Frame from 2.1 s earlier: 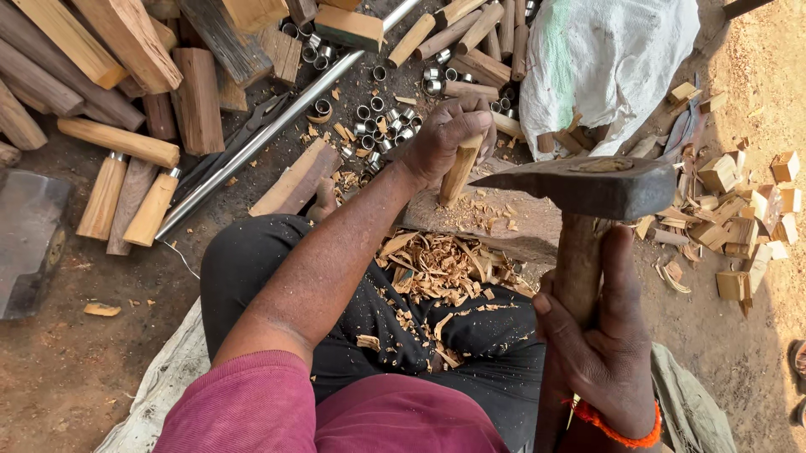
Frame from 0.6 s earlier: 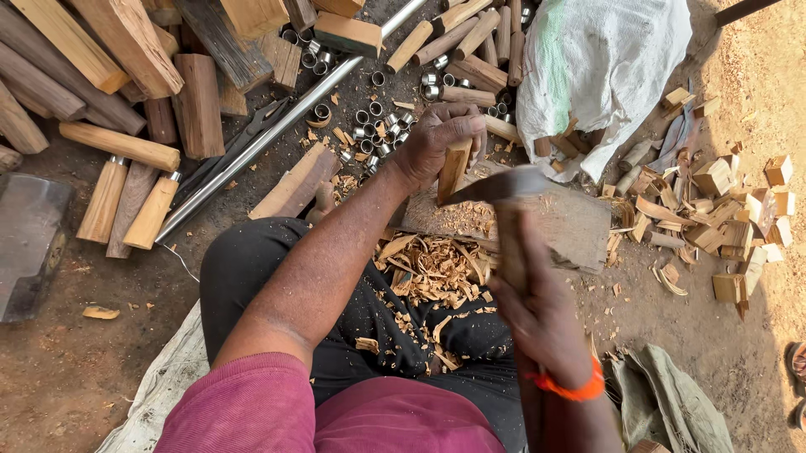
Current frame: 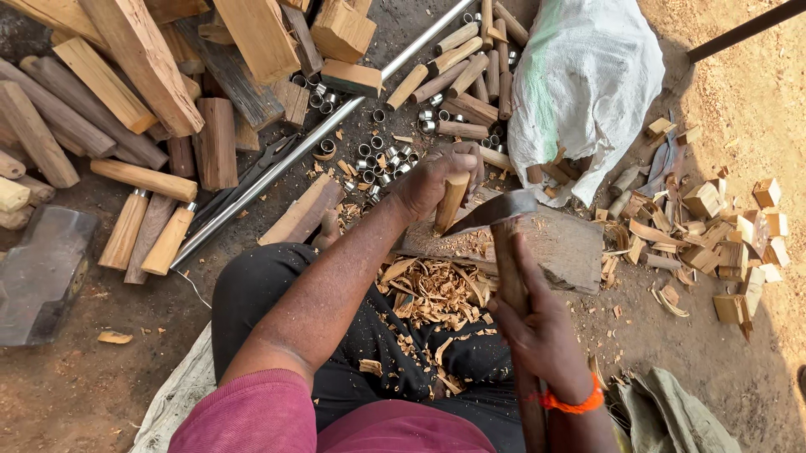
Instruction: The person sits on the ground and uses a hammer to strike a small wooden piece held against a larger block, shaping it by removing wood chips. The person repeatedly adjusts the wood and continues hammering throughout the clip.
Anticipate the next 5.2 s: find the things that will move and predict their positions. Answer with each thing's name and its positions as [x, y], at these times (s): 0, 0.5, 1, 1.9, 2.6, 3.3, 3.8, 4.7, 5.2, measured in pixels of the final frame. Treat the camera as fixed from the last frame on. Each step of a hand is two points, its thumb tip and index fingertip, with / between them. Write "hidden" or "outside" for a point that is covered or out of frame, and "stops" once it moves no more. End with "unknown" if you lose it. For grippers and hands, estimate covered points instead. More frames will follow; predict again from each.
adze-like hammer with wooden handle: [508, 252] [512, 242] [570, 235] [487, 255] [580, 252] [495, 250] [504, 253] [506, 256] [627, 252]
left hand: [470, 158]/[472, 177] [475, 163]/[476, 178] [478, 165]/[478, 179] [476, 158]/[476, 173] [472, 159]/[472, 174] [469, 151]/[468, 169] [467, 148]/[468, 162] [475, 136]/[463, 161] [469, 166]/[467, 185]
right hand: [494, 308]/[524, 238] [512, 299]/[550, 222] [541, 300]/[604, 215] [487, 303]/[506, 230] [541, 314]/[604, 242] [496, 300]/[528, 229] [490, 303]/[522, 233] [486, 298]/[514, 237] [570, 319]/[651, 241]

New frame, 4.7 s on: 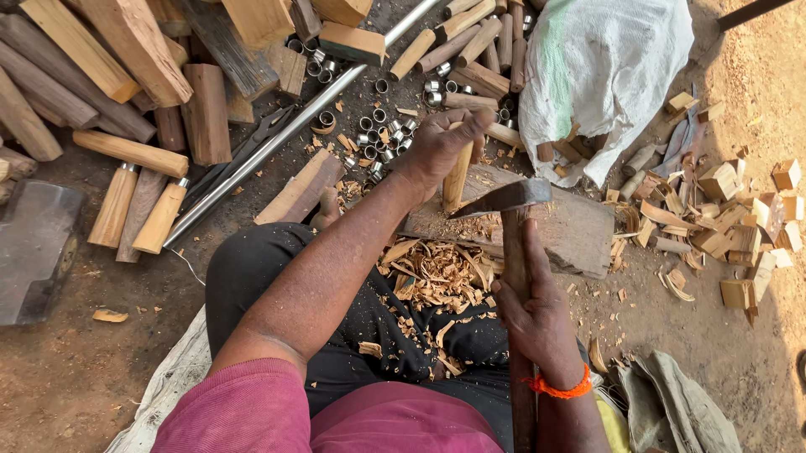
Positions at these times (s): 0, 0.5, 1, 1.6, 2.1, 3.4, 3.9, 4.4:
adze-like hammer with wooden handle: [514, 244] [645, 245] [605, 259] [575, 253] [579, 265] [530, 251] [530, 260] [499, 249]
small light wooden handle piece: [457, 170] [456, 188] [454, 192] [454, 187] [451, 187] [452, 180] stops
left hand: [484, 117]/[471, 144] [478, 150]/[474, 169] [479, 151]/[474, 169] [476, 147]/[472, 167] [476, 145]/[474, 164] [471, 134]/[472, 153] [474, 136]/[468, 151] [471, 130]/[462, 146]
right hand: [491, 287]/[523, 225] [580, 313]/[671, 233] [560, 325]/[638, 250] [536, 309]/[595, 233] [537, 321]/[602, 249] [506, 302]/[546, 237] [507, 307]/[548, 241] [493, 299]/[529, 232]

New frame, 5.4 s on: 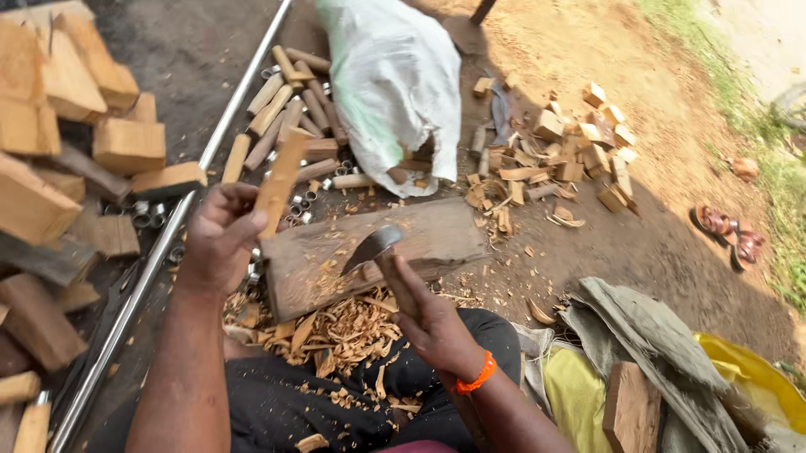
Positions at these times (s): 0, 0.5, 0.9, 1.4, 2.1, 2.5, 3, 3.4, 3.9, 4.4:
adze-like hammer with wooden handle: [397, 279] [452, 258] [429, 254] [427, 239] [459, 239] [471, 232] [452, 238] [447, 245] [446, 245] [457, 234]
small light wooden handle piece: [280, 184] [362, 218] [360, 232] [356, 228] [358, 231] [357, 230] [356, 225] [353, 226] stops
left hand: [269, 219]/[267, 190] [332, 171]/[375, 181] [378, 197]/[371, 208] [364, 182]/[373, 204] [365, 186]/[374, 207] [363, 184]/[374, 205] [362, 181]/[372, 202] [356, 178]/[367, 199] [352, 176]/[364, 197] [353, 188]/[360, 206]
right hand: [397, 319]/[403, 256] [447, 300]/[461, 237] [440, 307]/[440, 241] [436, 300]/[442, 222] [444, 304]/[468, 212] [459, 304]/[488, 220] [436, 302]/[458, 218] [433, 307]/[437, 233] [442, 307]/[457, 230] [446, 301]/[465, 221]

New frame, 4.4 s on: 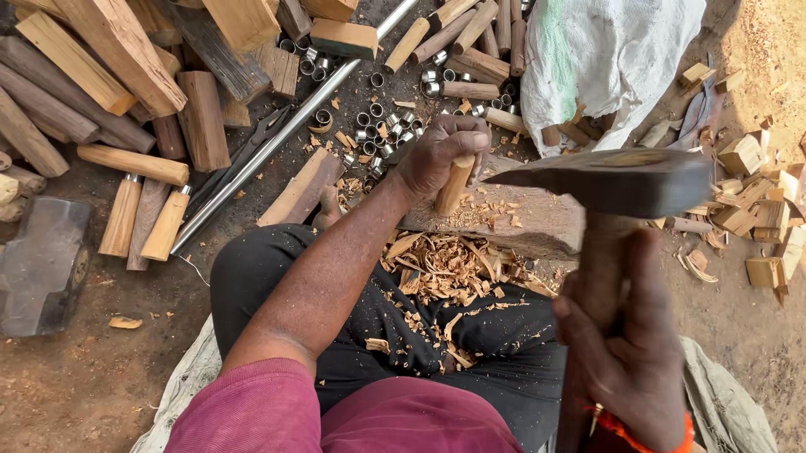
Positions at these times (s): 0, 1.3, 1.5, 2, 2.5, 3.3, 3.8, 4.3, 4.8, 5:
adze-like hammer with wooden handle: [604, 242] [549, 248] [490, 245] [520, 247] [547, 246] [601, 245] [632, 232] [634, 237] [635, 244] [505, 244]
left hand: [482, 141]/[476, 163] [475, 130]/[473, 150] [478, 129]/[475, 151] [486, 125]/[496, 141] [469, 124]/[475, 138] [493, 133]/[488, 157] [494, 136]/[488, 158] [492, 139]/[487, 160] stops
right hand: [556, 307]/[626, 232] [521, 307]/[563, 237] [493, 300]/[519, 226] [489, 293]/[506, 227] [445, 263]/[460, 191] [563, 312]/[630, 235] [582, 307]/[669, 231] [578, 308]/[658, 226] [571, 310]/[652, 231] [508, 296]/[538, 219]

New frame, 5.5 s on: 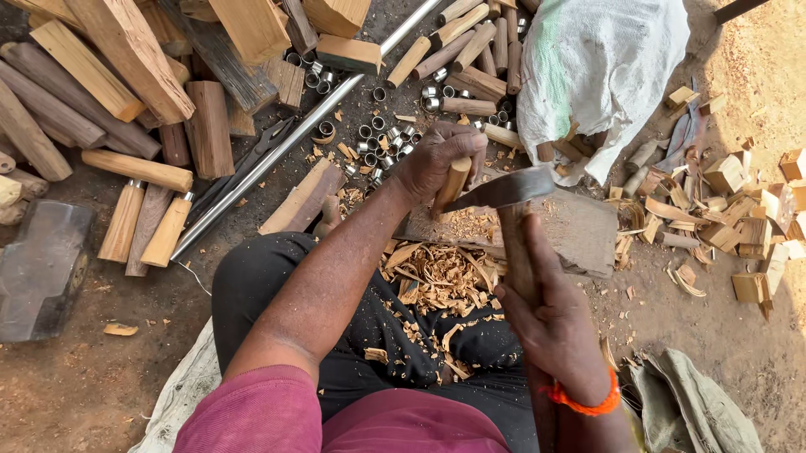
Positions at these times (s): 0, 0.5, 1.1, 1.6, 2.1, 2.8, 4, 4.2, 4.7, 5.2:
adze-like hammer with wooden handle: [515, 238] [505, 245] [530, 237] [540, 237] [575, 224] [507, 228] [542, 235] [512, 243] [539, 224] [514, 240]
left hand: [483, 140]/[473, 171] [470, 122]/[465, 151] [481, 141]/[480, 164] [479, 145]/[477, 166] [481, 141]/[479, 161] [468, 129]/[468, 150] [470, 123]/[468, 159] [477, 135]/[473, 164] [482, 147]/[478, 168] [481, 142]/[478, 164]
right hand: [510, 285]/[549, 212] [501, 287]/[527, 218] [516, 298]/[550, 227] [527, 295]/[575, 218] [541, 294]/[599, 214] [511, 283]/[549, 206] [515, 289]/[554, 219] [498, 290]/[527, 221] [520, 291]/[567, 208] [502, 291]/[537, 211]

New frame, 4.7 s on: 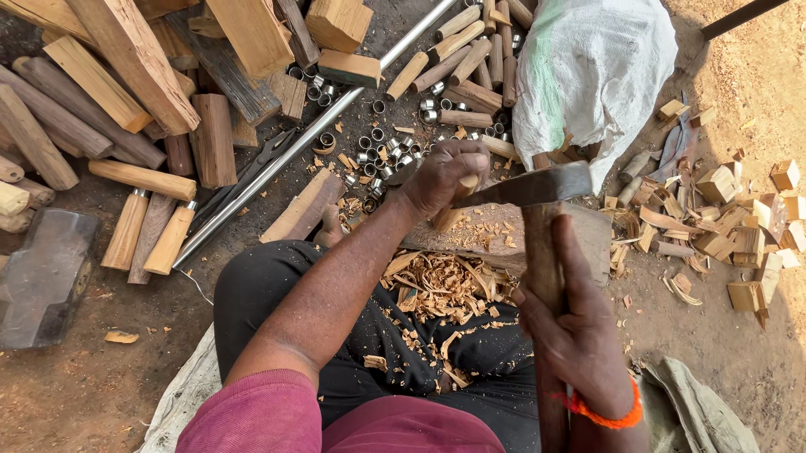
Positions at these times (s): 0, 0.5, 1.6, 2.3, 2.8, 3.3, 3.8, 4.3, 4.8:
adze-like hammer with wooden handle: [540, 237] [515, 252] [584, 247] [505, 247] [507, 246] [536, 236] [548, 238] [552, 243] [529, 245]
left hand: [484, 162]/[480, 182] [484, 157]/[480, 178] [479, 158]/[476, 181] [478, 152]/[478, 175] [473, 147]/[474, 170] [487, 158]/[479, 169] [484, 157]/[479, 170] [476, 152]/[472, 176] [476, 165]/[470, 181]
right hand: [521, 301]/[567, 221] [504, 301]/[538, 224] [545, 312]/[603, 237] [502, 295]/[530, 223] [499, 293]/[529, 225] [517, 295]/[549, 225] [520, 291]/[564, 221] [534, 305]/[576, 235] [516, 307]/[552, 231]

